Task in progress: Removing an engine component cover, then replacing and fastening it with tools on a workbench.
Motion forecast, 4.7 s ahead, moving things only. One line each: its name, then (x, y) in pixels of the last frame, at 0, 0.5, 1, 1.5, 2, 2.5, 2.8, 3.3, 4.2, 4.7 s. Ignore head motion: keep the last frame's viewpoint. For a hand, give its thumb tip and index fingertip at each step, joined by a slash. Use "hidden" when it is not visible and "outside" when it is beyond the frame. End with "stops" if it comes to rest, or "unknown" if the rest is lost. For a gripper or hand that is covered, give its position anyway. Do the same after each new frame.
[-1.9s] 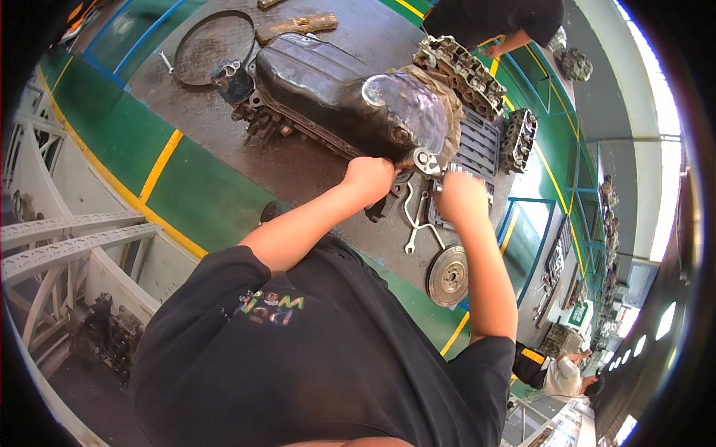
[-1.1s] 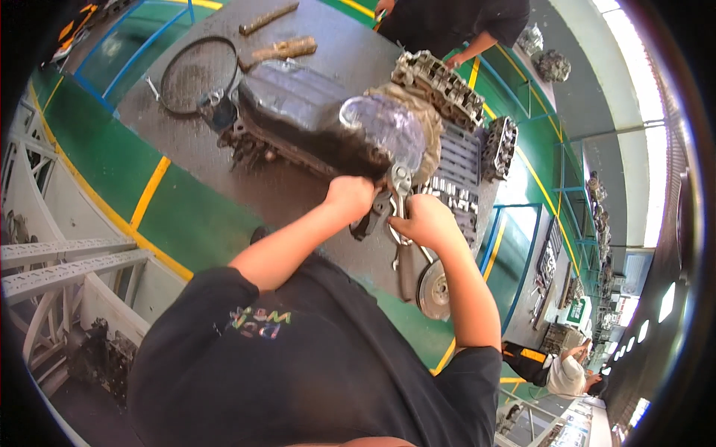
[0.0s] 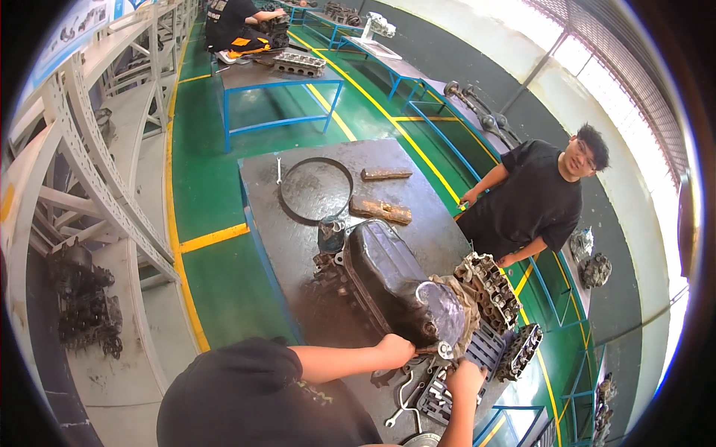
chrome ratchet wrench with socket extension: (461, 363) (418, 383) (433, 361) (415, 361) (439, 350) (421, 362) (417, 364) (439, 354) (440, 350) (403, 351)
left hand: (409, 357)/(400, 356) (401, 355)/(398, 356) (409, 356)/(394, 350) (407, 345)/(390, 342) (410, 348)/(394, 342) (408, 348)/(393, 343) (409, 348)/(392, 343) (408, 350)/(392, 346) (407, 349)/(396, 344) (394, 345)/(387, 345)
right hand: (441, 375)/(452, 373) (415, 373)/(428, 378) (431, 366)/(436, 365) (416, 373)/(419, 372) (442, 365)/(446, 362) (427, 373)/(428, 372) (426, 375)/(428, 369) (434, 365)/(439, 361) (435, 362)/(440, 363) (401, 349)/(410, 354)

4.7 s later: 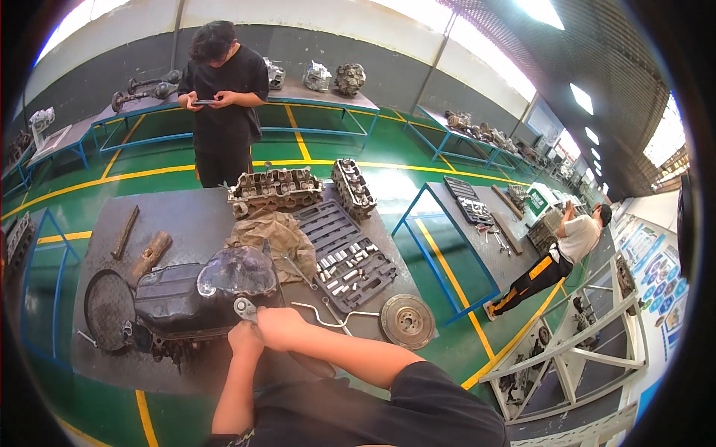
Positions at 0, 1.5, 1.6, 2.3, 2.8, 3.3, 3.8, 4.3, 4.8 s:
chrome ratchet wrench with socket extension: (265, 322) (278, 298) (283, 277) (291, 293) (287, 292) (288, 283) (290, 304) stops
left hand: (259, 324)/(257, 329) (265, 315)/(256, 325) (267, 314)/(257, 324) (272, 313)/(261, 322) (268, 310)/(260, 322) (271, 311)/(262, 322) (269, 314)/(261, 324) (266, 315)/(256, 320) (268, 316)/(262, 293)
right hand: (256, 329)/(267, 319) (300, 295)/(300, 290) (298, 287)/(299, 281) (300, 304)/(298, 299) (297, 302)/(300, 301) (294, 292)/(295, 287) (294, 309)/(294, 302) (278, 314)/(285, 303) (286, 318)/(288, 303)

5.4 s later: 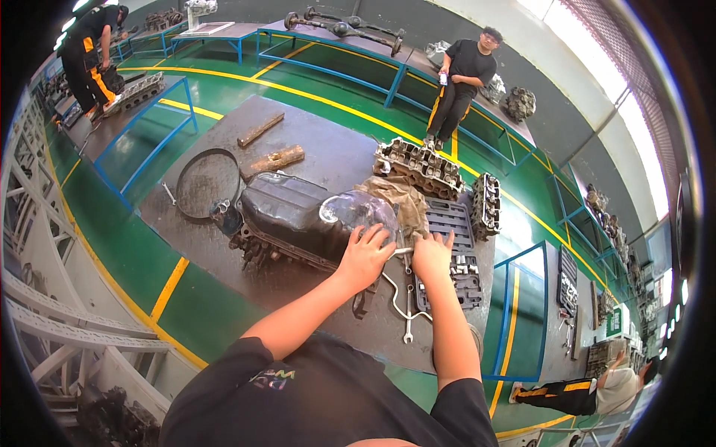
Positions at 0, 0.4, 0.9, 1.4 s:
chrome ratchet wrench with socket extension: (407, 250) (402, 251) (399, 243) (400, 277)
left hand: (383, 256)/(392, 245) (373, 268)/(386, 245) (369, 265)/(384, 239) (388, 280)/(391, 258)
right hand: (420, 247)/(419, 240) (403, 259)/(414, 257) (409, 242)/(420, 241) (399, 292)/(408, 286)

